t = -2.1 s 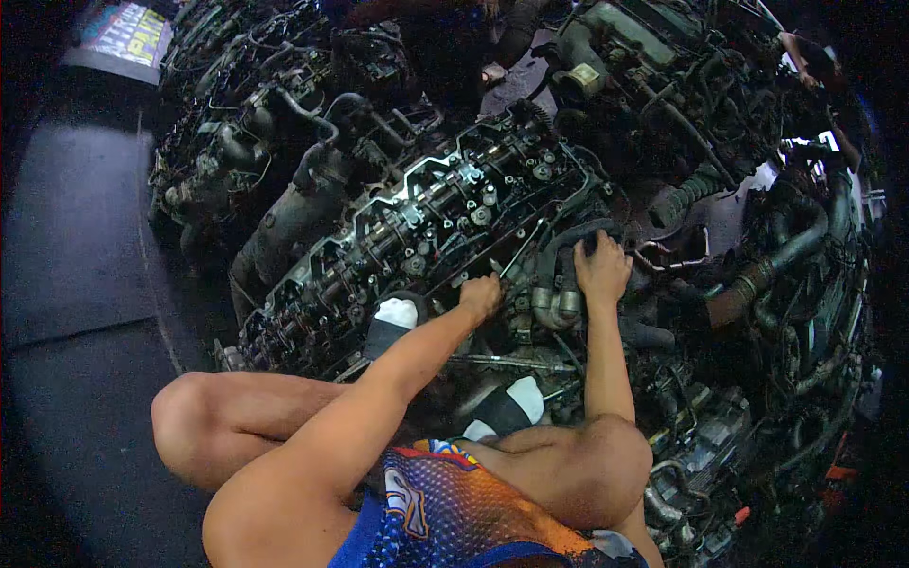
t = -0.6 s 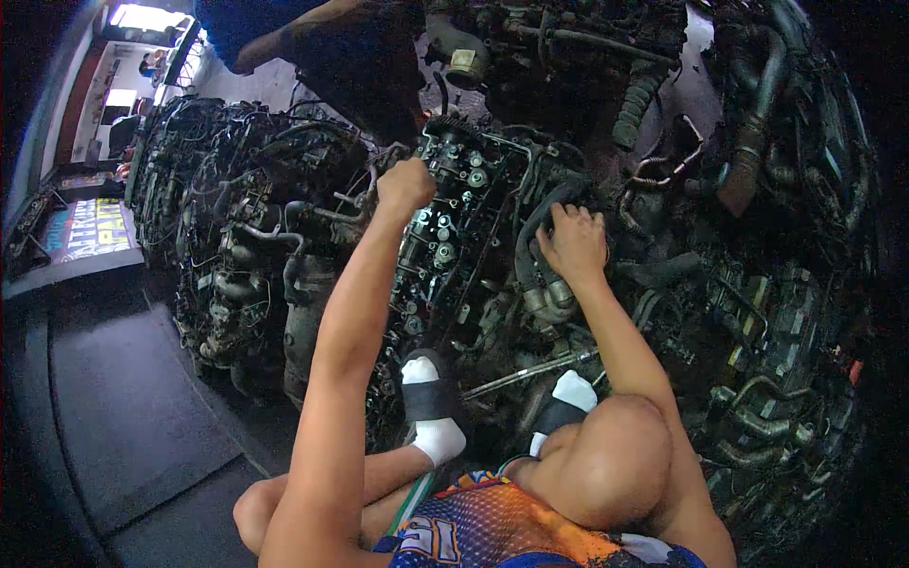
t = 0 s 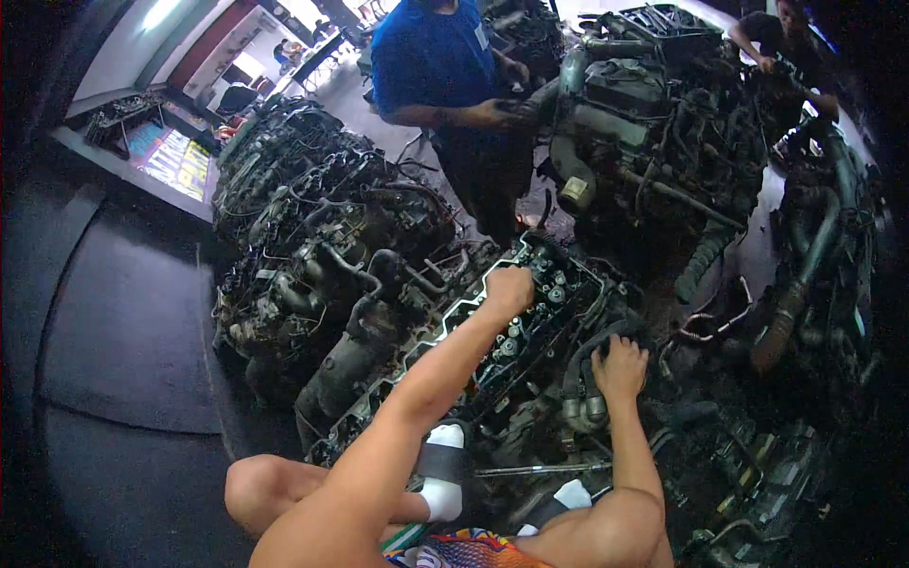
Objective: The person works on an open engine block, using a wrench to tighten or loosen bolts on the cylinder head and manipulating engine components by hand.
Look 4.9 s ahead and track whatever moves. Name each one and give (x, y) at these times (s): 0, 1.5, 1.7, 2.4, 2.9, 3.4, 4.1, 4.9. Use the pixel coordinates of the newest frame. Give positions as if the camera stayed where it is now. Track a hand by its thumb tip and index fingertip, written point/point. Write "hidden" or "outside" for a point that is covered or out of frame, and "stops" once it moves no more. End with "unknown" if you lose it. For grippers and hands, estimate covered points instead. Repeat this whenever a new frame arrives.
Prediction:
silver combination wrench: hidden hidden hidden (610, 447) (554, 357) (557, 373) (539, 323) (547, 318)
left hand: (525, 286)/(520, 288) (543, 347)/(531, 351) (548, 332)/(538, 335) (550, 326)/(542, 328) (548, 376)/(543, 376) (541, 414)/(534, 395) (535, 343)/(526, 341) (544, 334)/(536, 333)

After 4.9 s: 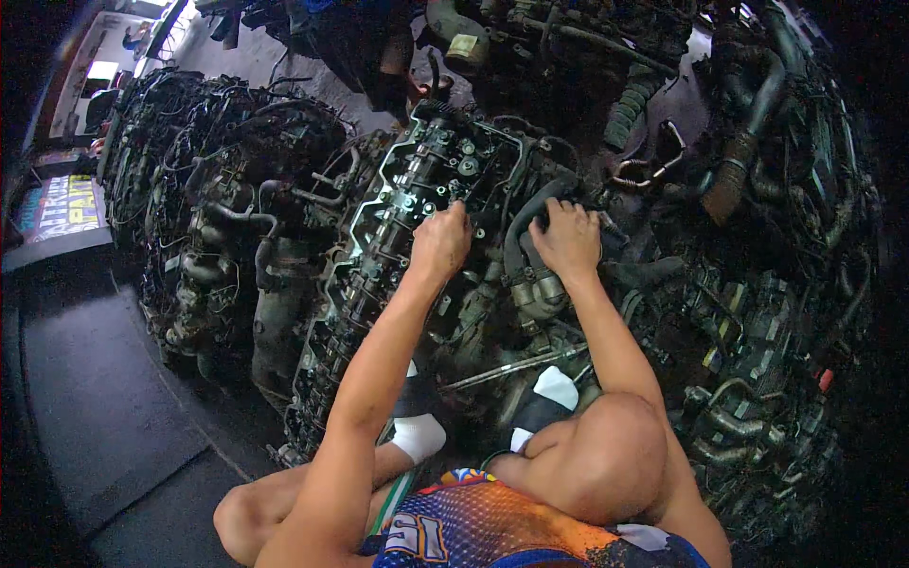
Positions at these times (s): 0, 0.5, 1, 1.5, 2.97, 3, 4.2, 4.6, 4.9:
silver combination wrench: (463, 200) (484, 256) (489, 263) (452, 222) (456, 259) (454, 254) (453, 193) (453, 189) (446, 193)
left hand: (464, 218)/(455, 220) (482, 284)/(471, 283) (487, 302)/(476, 305) (452, 241)/(444, 248) (460, 276)/(452, 281) (458, 268)/(449, 273) (456, 210)/(449, 212) (459, 206)/(449, 208) (455, 207)/(443, 208)

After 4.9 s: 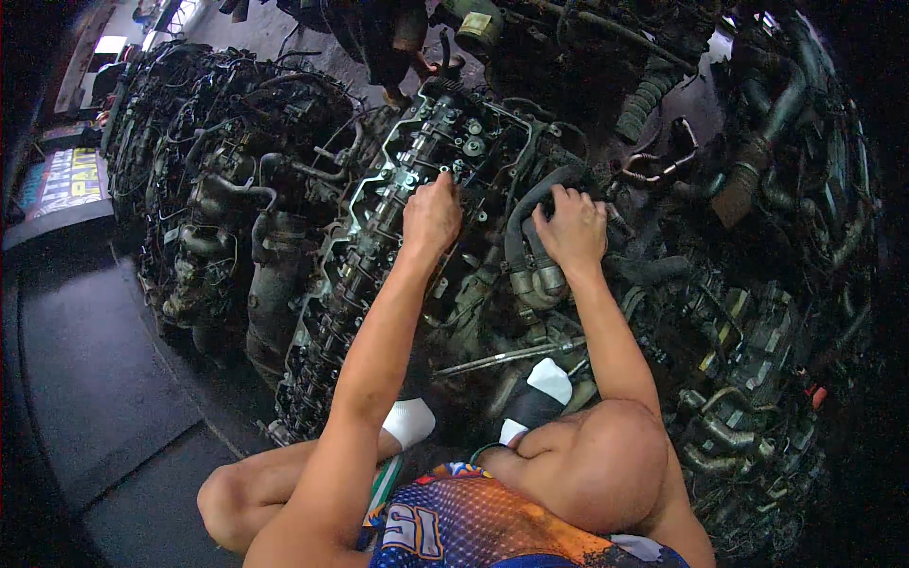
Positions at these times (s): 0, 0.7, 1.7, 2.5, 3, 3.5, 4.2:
silver combination wrench: (449, 173) (456, 168) (482, 247) (314, 218) (255, 139) (306, 217) (353, 280)
left hand: (457, 188)/(445, 189) (453, 188)/(449, 186) (475, 284)/(469, 277) (280, 222)/(269, 202) (261, 134)/(267, 136) (405, 226)/(389, 213) (404, 245)/(382, 230)
right hand: (542, 207)/(559, 196) (545, 206)/(561, 196) (535, 211)/(552, 202) (537, 206)/(553, 188) (540, 137)/(551, 118) (464, 211)/(472, 195) (527, 189)/(536, 186)

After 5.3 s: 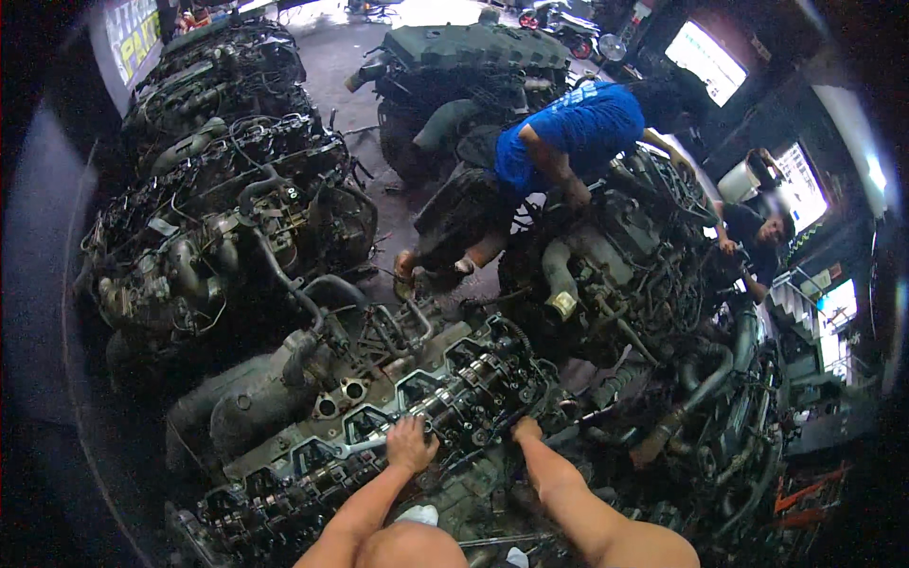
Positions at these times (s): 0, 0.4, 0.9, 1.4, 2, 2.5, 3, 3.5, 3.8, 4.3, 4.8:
right hand: (513, 425)/(518, 424) (513, 426)/(523, 422) (511, 422)/(518, 423) (518, 431)/(521, 424) (518, 426)/(525, 424) (530, 427)/(532, 426) (528, 425)/(531, 423) (521, 425)/(526, 422) (531, 430)/(535, 428) (519, 422)/(523, 422) (522, 421)/(524, 419)

